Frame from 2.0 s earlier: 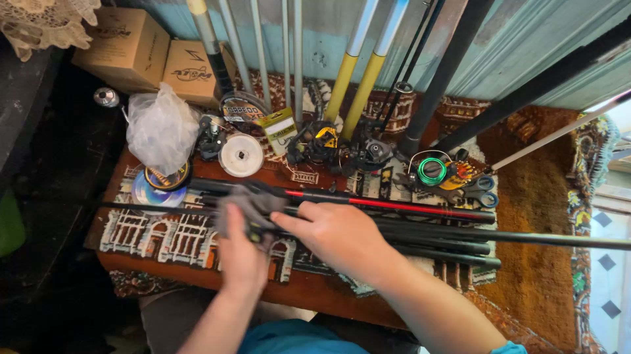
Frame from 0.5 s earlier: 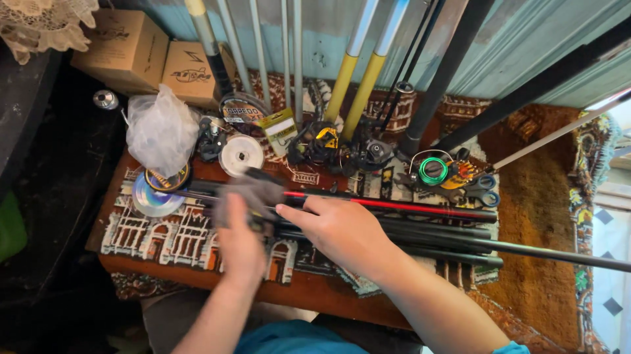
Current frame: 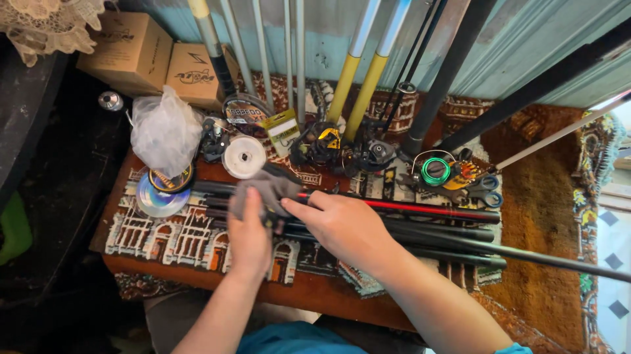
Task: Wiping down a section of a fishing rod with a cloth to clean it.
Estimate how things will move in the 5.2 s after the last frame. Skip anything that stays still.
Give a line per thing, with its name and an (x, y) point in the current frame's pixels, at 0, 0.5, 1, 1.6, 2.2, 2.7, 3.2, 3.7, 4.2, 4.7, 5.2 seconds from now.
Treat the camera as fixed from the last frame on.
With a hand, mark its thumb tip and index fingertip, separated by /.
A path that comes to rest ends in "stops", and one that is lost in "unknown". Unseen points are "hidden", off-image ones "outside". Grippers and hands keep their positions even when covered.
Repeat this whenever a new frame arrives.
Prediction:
grey cloth glove with black and yellow patches: (266, 195) (262, 170) (276, 170) (269, 167) (248, 177) (272, 189) (232, 173) (229, 168) (255, 176) (265, 184) (267, 191)
black fishing rod section: (434, 239) (448, 237) (457, 243) (455, 250) (438, 235) (437, 241) (405, 228) (393, 227) (365, 222) (373, 225) (373, 228)
left hand: (249, 185)/(256, 192) (241, 160)/(247, 166) (263, 167)/(277, 159) (257, 164)/(242, 146) (222, 174)/(224, 174) (261, 179)/(258, 175) (208, 167)/(220, 176) (203, 156)/(216, 171) (240, 166)/(245, 174) (247, 171)/(257, 177) (244, 181)/(260, 188)
right hand: (306, 213)/(283, 198) (317, 205)/(295, 187) (320, 203)/(296, 181) (319, 205)/(296, 185) (314, 212)/(288, 197) (309, 212)/(287, 195) (318, 210)/(295, 196) (317, 213)/(294, 193) (315, 211)/(291, 194) (311, 216)/(288, 199) (309, 216)/(280, 203)

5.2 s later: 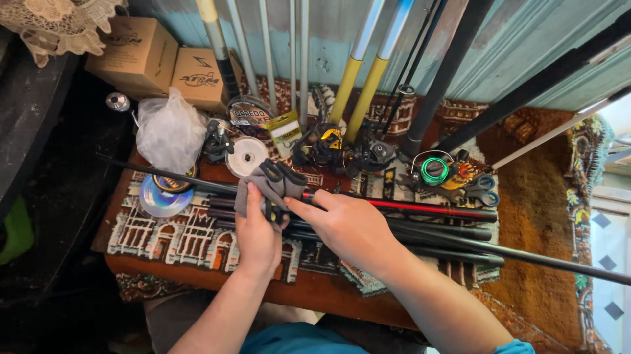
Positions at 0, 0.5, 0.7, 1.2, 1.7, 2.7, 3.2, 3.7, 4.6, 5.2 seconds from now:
grey cloth glove with black and yellow patches: (270, 188) (255, 179) (267, 185) (267, 180) (283, 188) (280, 185) (293, 193) (294, 191) (257, 182) (266, 191)
black fishing rod section: (375, 222) (385, 219) (375, 221) (373, 217) (408, 229) (447, 237) (463, 242) (464, 247) (415, 229) (383, 226)
left hand: (248, 178)/(263, 185) (229, 171)/(241, 175) (248, 166)/(257, 170) (242, 172)/(253, 173) (264, 174)/(273, 176) (272, 182)/(261, 162) (284, 184)/(300, 199) (292, 199)/(301, 206) (249, 177)/(244, 176) (264, 181)/(261, 183)
right hand: (312, 212)/(284, 198) (322, 209)/(295, 195) (317, 212)/(292, 196) (315, 211)/(293, 193) (316, 210)/(295, 194) (320, 207)/(294, 191) (318, 210)/(296, 196) (317, 204)/(308, 181) (317, 208)/(292, 195) (308, 213)/(289, 200)

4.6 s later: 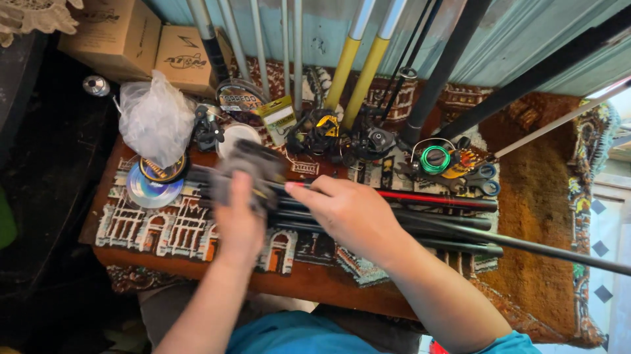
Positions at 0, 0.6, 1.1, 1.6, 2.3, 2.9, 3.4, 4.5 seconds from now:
grey cloth glove with black and yellow patches: (250, 173) (260, 183) (268, 184) (265, 181) (254, 177) (257, 177) (269, 186) (277, 186)
black fishing rod section: (414, 221) (381, 218) (376, 218) (371, 215) (367, 211) (370, 212) (374, 217) (377, 219)
left hand: (242, 168)/(237, 166) (258, 172)/(255, 174) (270, 190)/(275, 191) (263, 170)/(263, 174) (243, 166)/(246, 173) (244, 161)/(252, 171) (258, 172)/(265, 181) (270, 171)/(282, 176)
right hand: (313, 200)/(288, 186) (303, 205)/(284, 192) (303, 207)/(283, 195) (306, 204)/(283, 191) stops

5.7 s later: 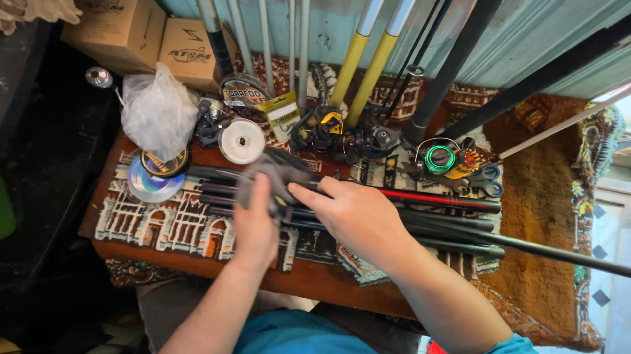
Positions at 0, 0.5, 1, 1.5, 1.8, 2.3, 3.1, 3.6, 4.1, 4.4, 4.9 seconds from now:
grey cloth glove with black and yellow patches: (273, 181) (287, 190) (307, 209) (315, 219) (314, 218) (311, 217) (288, 183) (292, 192) (291, 189) (265, 183) (257, 183)
black fishing rod section: (424, 225) (459, 239) (469, 248) (473, 267) (472, 267) (471, 247) (468, 237) (454, 231) (444, 228) (444, 229) (409, 218)
left hand: (263, 169)/(265, 172) (279, 175)/(294, 185) (302, 197)/(314, 207) (307, 213)/(323, 220) (307, 212)/(324, 215) (305, 203)/(326, 221) (279, 188)/(290, 194) (298, 210)/(299, 194) (295, 197)/(302, 205) (252, 169)/(254, 168) (240, 167)/(243, 171)
right hand: (318, 201)/(293, 184) (317, 206)/(294, 190) (342, 229)/(322, 212) (333, 235)/(332, 217) (332, 234)/(329, 214) (336, 223)/(323, 214) (317, 192)/(299, 173) (308, 201)/(289, 178) (305, 201)/(300, 192) (308, 202)/(291, 190) (306, 202)/(288, 186)

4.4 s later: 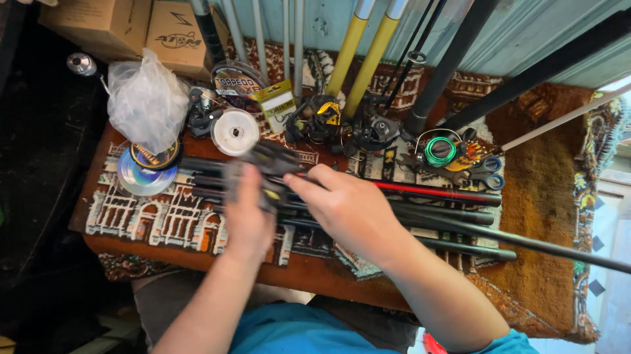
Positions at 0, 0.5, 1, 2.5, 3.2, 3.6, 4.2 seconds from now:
black fishing rod section: (449, 223) (412, 212) (380, 204) (341, 190) (387, 200) (381, 203) (381, 206)
left hand: (248, 158)/(250, 157) (236, 156)/(239, 160) (236, 155)/(237, 161) (260, 159)/(272, 160) (248, 155)/(262, 160) (252, 155)/(269, 161) (272, 162)/(284, 164)
right hand: (307, 194)/(290, 181) (304, 193)/(286, 177) (300, 194)/(284, 177) (311, 187)/(299, 172) (306, 188)/(294, 170) (305, 187)/(291, 171) (299, 190)/(298, 183)

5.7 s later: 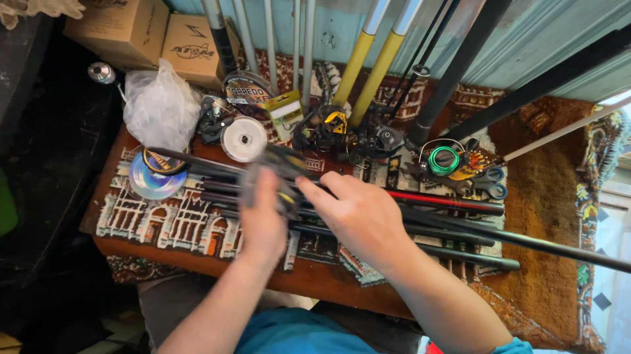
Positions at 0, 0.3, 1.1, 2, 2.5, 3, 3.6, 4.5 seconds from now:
grey cloth glove with black and yellow patches: (274, 179) (245, 169) (272, 181) (289, 196) (295, 206) (298, 195) (229, 185) (245, 206)
black fishing rod section: (404, 213) (414, 213) (445, 221) (462, 226) (463, 233) (460, 237) (401, 226) (294, 219)
left hand: (268, 161)/(269, 165) (228, 155)/(232, 161) (272, 179)/(259, 164) (288, 196)/(291, 171) (261, 230)/(296, 177) (288, 191)/(298, 176) (196, 172)/(218, 173) (226, 197)/(236, 190)
right hand: (317, 196)/(302, 181) (321, 194)/(305, 177) (317, 198)/(301, 184) (313, 202)/(298, 187) (315, 204)/(294, 179) (313, 209)/(306, 199) (303, 210)/(295, 188) (296, 227)/(286, 202)

